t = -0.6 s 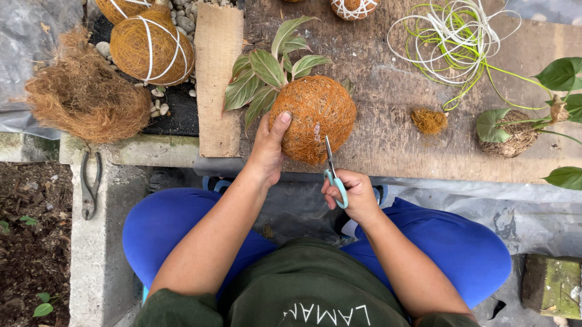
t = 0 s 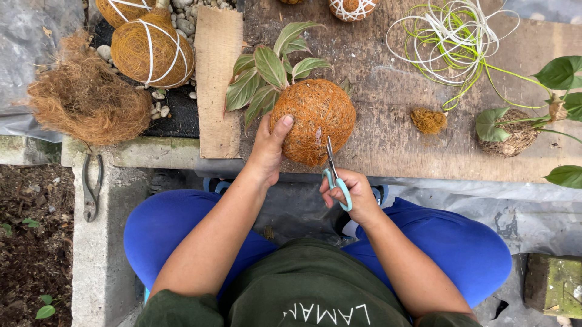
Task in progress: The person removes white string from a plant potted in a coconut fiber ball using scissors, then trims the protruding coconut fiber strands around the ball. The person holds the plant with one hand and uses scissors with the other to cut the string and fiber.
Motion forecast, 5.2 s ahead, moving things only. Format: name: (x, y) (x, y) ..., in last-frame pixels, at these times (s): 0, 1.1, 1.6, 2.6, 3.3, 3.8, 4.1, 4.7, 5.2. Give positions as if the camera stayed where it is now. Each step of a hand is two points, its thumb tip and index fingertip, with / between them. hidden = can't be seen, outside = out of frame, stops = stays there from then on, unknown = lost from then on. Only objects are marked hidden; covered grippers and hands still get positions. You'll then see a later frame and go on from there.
scissors with light blue handles: (334, 174) (333, 173) (340, 174) (340, 171) (345, 179) stops
left hand: (289, 119)/(283, 109) (290, 122)/(282, 109) (292, 123)/(280, 109) (306, 133)/(291, 109) (304, 139)/(283, 102) (300, 135)/(277, 97) (303, 141)/(278, 99) (301, 142)/(275, 95) (305, 146)/(278, 96)
right hand: (332, 192)/(324, 191) (327, 190)/(327, 191) (336, 192)/(329, 190) (332, 187)/(329, 188) (346, 199)/(331, 197) (340, 196)/(331, 197) (336, 191)/(333, 193) (342, 195)/(330, 198) (343, 190)/(331, 196)

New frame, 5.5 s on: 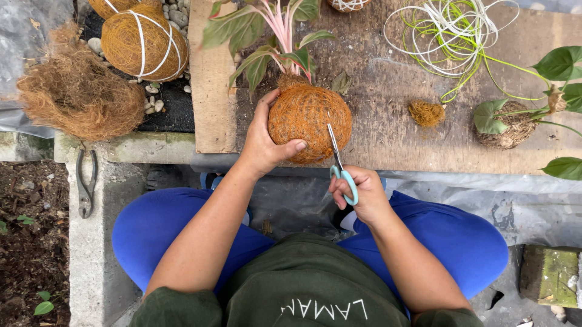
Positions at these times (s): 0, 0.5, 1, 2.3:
scissors with light blue handles: (339, 165) (346, 171) (337, 173) (352, 165)
left hand: (304, 146)/(278, 90) (297, 138)/(271, 86) (297, 142)/(270, 86) (305, 158)/(286, 91)
right hand: (337, 182)/(332, 189) (339, 189)/(335, 193) (336, 191)/(328, 195) (352, 182)/(339, 188)

